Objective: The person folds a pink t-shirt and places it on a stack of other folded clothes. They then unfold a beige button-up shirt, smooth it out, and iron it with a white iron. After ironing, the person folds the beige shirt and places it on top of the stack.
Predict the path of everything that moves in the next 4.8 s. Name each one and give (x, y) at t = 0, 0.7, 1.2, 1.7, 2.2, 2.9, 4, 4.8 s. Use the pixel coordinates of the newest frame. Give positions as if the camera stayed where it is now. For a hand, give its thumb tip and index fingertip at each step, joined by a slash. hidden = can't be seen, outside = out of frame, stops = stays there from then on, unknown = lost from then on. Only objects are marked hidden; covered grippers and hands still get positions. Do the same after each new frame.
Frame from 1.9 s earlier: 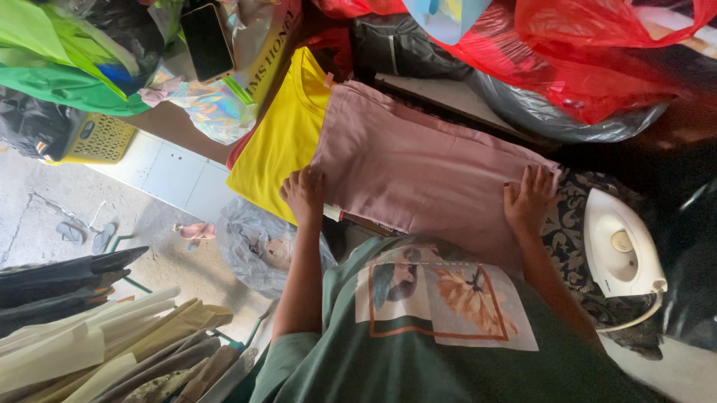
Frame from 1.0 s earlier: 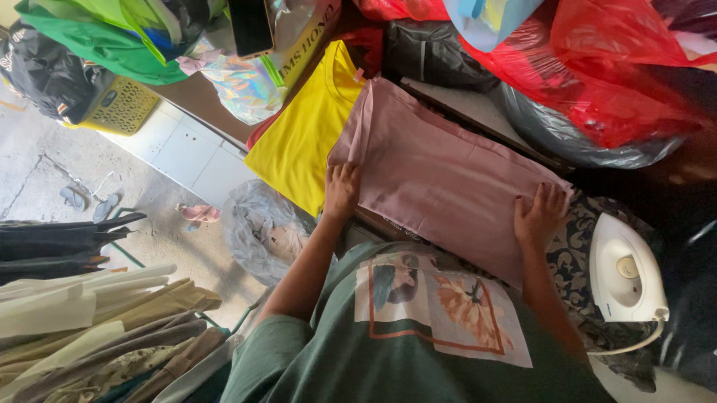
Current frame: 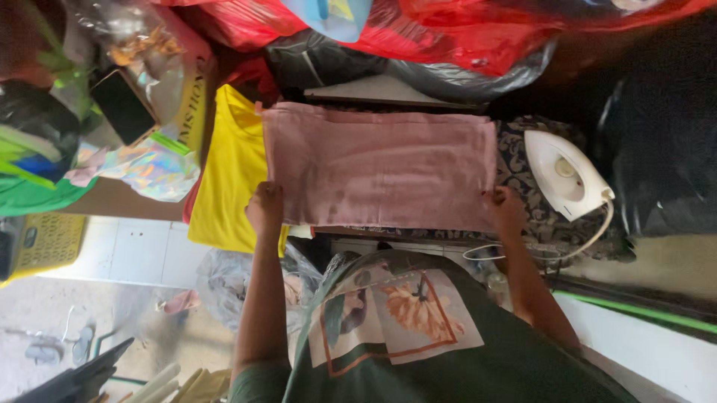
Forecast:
pink t-shirt: (381, 168) (377, 178) (366, 183) (365, 183) (361, 177) (378, 169) (375, 173) (381, 162)
left hand: (277, 187)/(272, 187) (266, 185)/(264, 189) (249, 212)/(248, 215) (328, 206)/(313, 177) (335, 200)/(325, 173) (345, 187)/(337, 161) (333, 167)/(325, 141) (297, 119)/(289, 110)
right hand: (485, 194)/(495, 193) (491, 188)/(492, 195) (476, 219)/(477, 223) (383, 199)/(390, 178) (444, 185)/(456, 162) (485, 137)/(486, 132) (471, 154)/(478, 137) (492, 105)/(492, 98)

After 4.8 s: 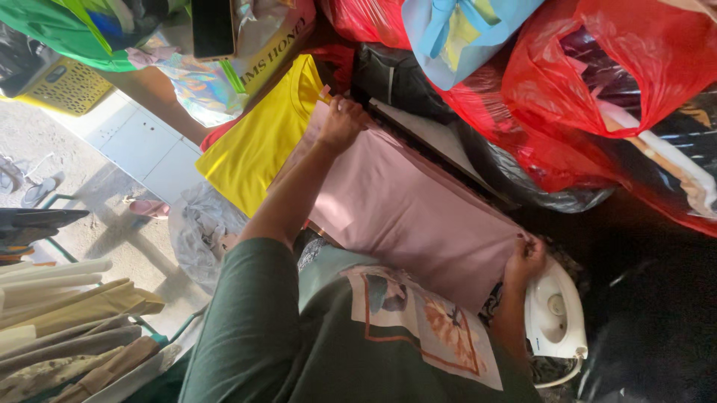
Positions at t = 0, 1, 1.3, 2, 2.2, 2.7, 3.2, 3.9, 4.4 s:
pink t-shirt: (403, 210) (396, 197) (403, 208) (411, 205) (408, 196) (365, 177) (344, 180) stops
left hand: (364, 126)/(363, 115) (349, 210)/(342, 181) (337, 220)/(335, 191) (325, 167)/(319, 130) (321, 171)/(319, 136) (279, 143)/(299, 154) (286, 160)/(286, 147) (337, 159)/(341, 129) (324, 163)/(325, 132)
right hand: (523, 233)/(527, 228) (478, 272)/(501, 261) (459, 294)/(475, 293) (468, 283)/(476, 276) (468, 256)/(473, 247) (306, 174)/(339, 155) (357, 225)/(363, 214) (360, 185)/(384, 171) (373, 201)/(396, 188)

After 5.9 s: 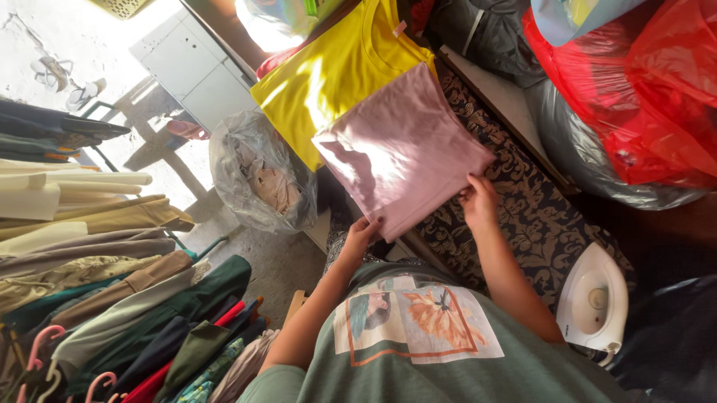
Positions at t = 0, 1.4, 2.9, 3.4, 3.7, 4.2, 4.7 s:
pink t-shirt: (401, 151) (311, 175) (614, 273) (611, 192) (530, 161) (508, 129) (460, 158)
left hand: (378, 221)/(383, 219) (346, 193)/(331, 190) (519, 310)/(518, 302) (367, 188)/(369, 186) (352, 180)/(352, 182) (362, 197)/(339, 182) (380, 205)/(371, 202)
right hand: (469, 177)/(472, 179) (434, 153)/(443, 130) (664, 274)/(663, 264) (496, 117)/(492, 111) (458, 110)/(452, 107) (487, 127)/(489, 112) (461, 134)/(477, 124)

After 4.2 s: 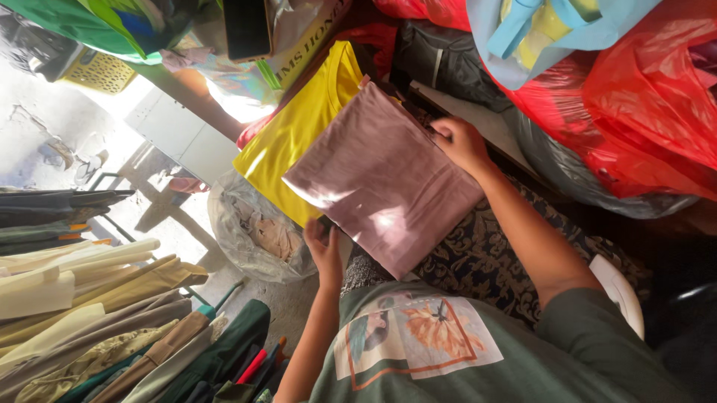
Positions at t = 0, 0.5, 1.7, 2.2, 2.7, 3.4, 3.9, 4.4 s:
pink t-shirt: (383, 179) (384, 192) (491, 203) (561, 231) stops
white iron: (618, 293) (618, 293) (618, 293) (618, 293) (642, 289) (489, 211) (482, 209) (602, 221)
left hand: (335, 228)/(312, 218) (358, 230)/(351, 228) (390, 229)/(382, 225) (379, 237)/(371, 231) (436, 207)/(425, 181) stops
right hand: (436, 137)/(435, 124) (418, 147)/(432, 134) (511, 226)/(513, 216) (529, 251)/(536, 243) (617, 270)/(636, 248) (451, 190)/(446, 165) (444, 189)/(441, 163) (580, 192)/(593, 171)

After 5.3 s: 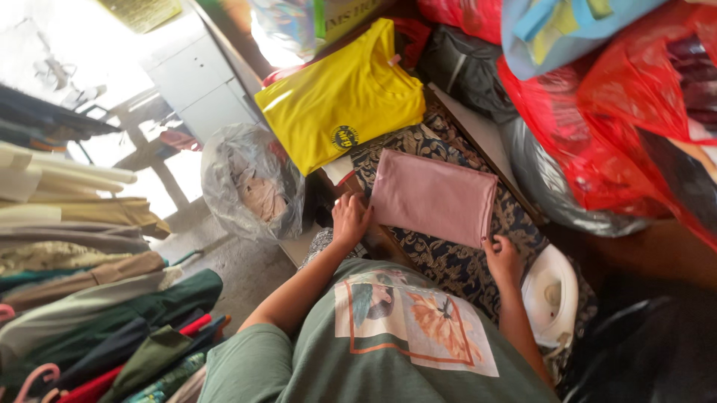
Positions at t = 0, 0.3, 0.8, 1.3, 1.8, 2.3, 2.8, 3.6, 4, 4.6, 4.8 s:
pink t-shirt: (434, 198) (401, 188) (397, 213) (337, 116) (341, 137) (341, 131) (332, 163) stops
beige button-up shirt: (264, 196) (264, 196) (264, 196) (264, 196) (264, 196) (264, 196) (264, 196) (264, 196) (264, 196) (274, 230) (288, 236)
left hand: (370, 209)/(360, 195) (363, 210)/(351, 200) (362, 211)/(364, 216) (290, 175)/(296, 179) (299, 179)/(296, 172) (316, 148)/(303, 116) (310, 158)/(297, 126) (225, 253)/(215, 252) (226, 263)/(218, 260) (228, 273)/(215, 259) (221, 300)/(211, 290)
right hand: (483, 240)/(496, 236) (450, 228)/(464, 226) (473, 204)/(479, 200) (415, 133)/(420, 128) (404, 138)/(410, 126) (345, 118)/(348, 88) (345, 113)/(360, 85) (350, 118)/(363, 93) (252, 174)/(244, 150) (220, 254)/(216, 242) (228, 240)/(225, 235)

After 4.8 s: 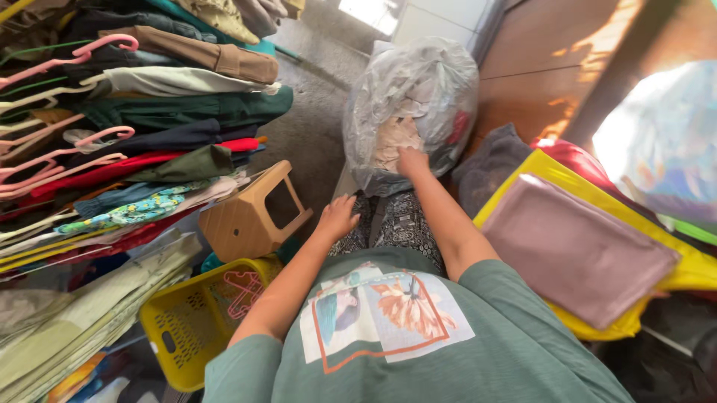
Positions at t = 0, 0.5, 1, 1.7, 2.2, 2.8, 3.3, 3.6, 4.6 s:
beige button-up shirt: (395, 141) (396, 144) (403, 130) (502, 116) (558, 258) (493, 377) (516, 309) (556, 321) (510, 299)
left hand: (358, 217)/(353, 196) (355, 217)/(349, 204) (389, 180)/(375, 153) (479, 166)/(480, 155) outside outside outside outside (512, 321)/(526, 308)
right hand: (400, 159)/(398, 147) (403, 159)/(406, 156) (421, 157)/(416, 146) (672, 239)/(679, 234) outside outside outside outside outside/(508, 400)

